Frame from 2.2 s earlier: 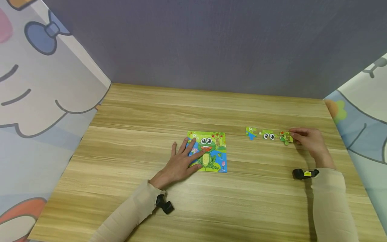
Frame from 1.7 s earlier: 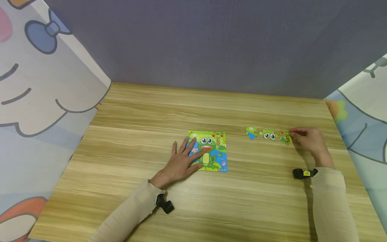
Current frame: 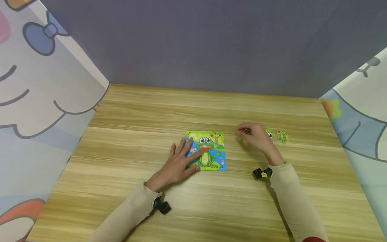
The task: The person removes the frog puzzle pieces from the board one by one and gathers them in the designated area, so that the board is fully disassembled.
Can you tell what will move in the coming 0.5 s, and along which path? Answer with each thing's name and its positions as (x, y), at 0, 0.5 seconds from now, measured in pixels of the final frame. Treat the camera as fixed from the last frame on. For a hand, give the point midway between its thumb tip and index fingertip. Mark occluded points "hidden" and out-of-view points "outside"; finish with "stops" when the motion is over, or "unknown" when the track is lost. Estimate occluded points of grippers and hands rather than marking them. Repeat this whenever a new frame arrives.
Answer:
right hand: (239, 132) (215, 137)

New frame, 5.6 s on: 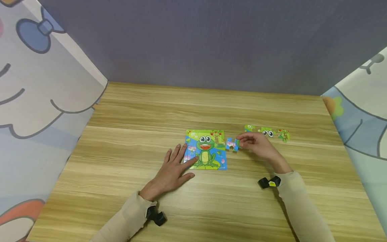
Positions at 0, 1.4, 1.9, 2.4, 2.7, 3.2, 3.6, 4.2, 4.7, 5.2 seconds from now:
blue puzzle piece with pink lotus: (232, 145) (250, 145) stops
right hand: (240, 143) (259, 144) (259, 143) (261, 141) (259, 135) (239, 132) (223, 135) (210, 141) (206, 144) (204, 147)

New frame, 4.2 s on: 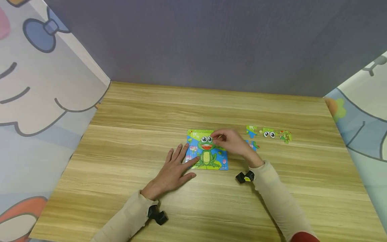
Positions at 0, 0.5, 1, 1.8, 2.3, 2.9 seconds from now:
right hand: (211, 141) (208, 144) stops

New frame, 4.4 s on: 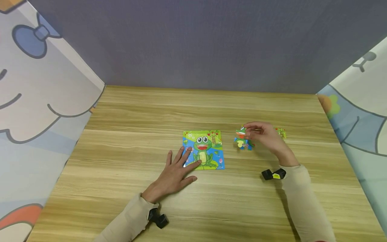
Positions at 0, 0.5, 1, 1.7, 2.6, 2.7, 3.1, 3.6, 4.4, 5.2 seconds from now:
puzzle piece with frog's red mouth: (241, 138) (254, 139) (264, 142) (266, 147) stops
right hand: (248, 131) (261, 133) (271, 135) (273, 141) (271, 140) (271, 140) (269, 135) (248, 133) (218, 138) (212, 145)

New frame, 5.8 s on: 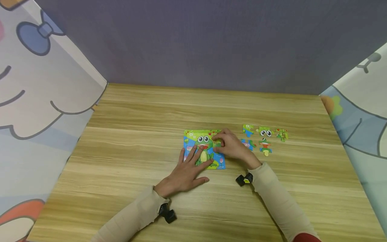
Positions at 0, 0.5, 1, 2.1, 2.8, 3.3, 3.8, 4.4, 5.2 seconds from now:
blue and green pond puzzle piece: (216, 148) (217, 148) (216, 148) (221, 144) (247, 142) (262, 141) (275, 145) (284, 148) (286, 149)
right hand: (212, 146) (212, 150) (214, 147) (224, 138) (252, 134) (268, 136) (282, 139) (290, 143) (292, 144)

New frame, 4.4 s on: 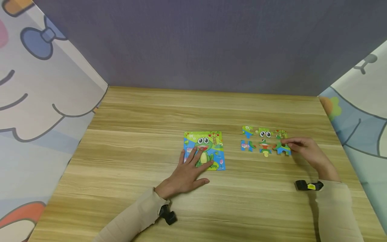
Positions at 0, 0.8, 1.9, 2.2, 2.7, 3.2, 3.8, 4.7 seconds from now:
right hand: (289, 144) (292, 145) (292, 139) (281, 136) (246, 137) (213, 147) (192, 156) (190, 162)

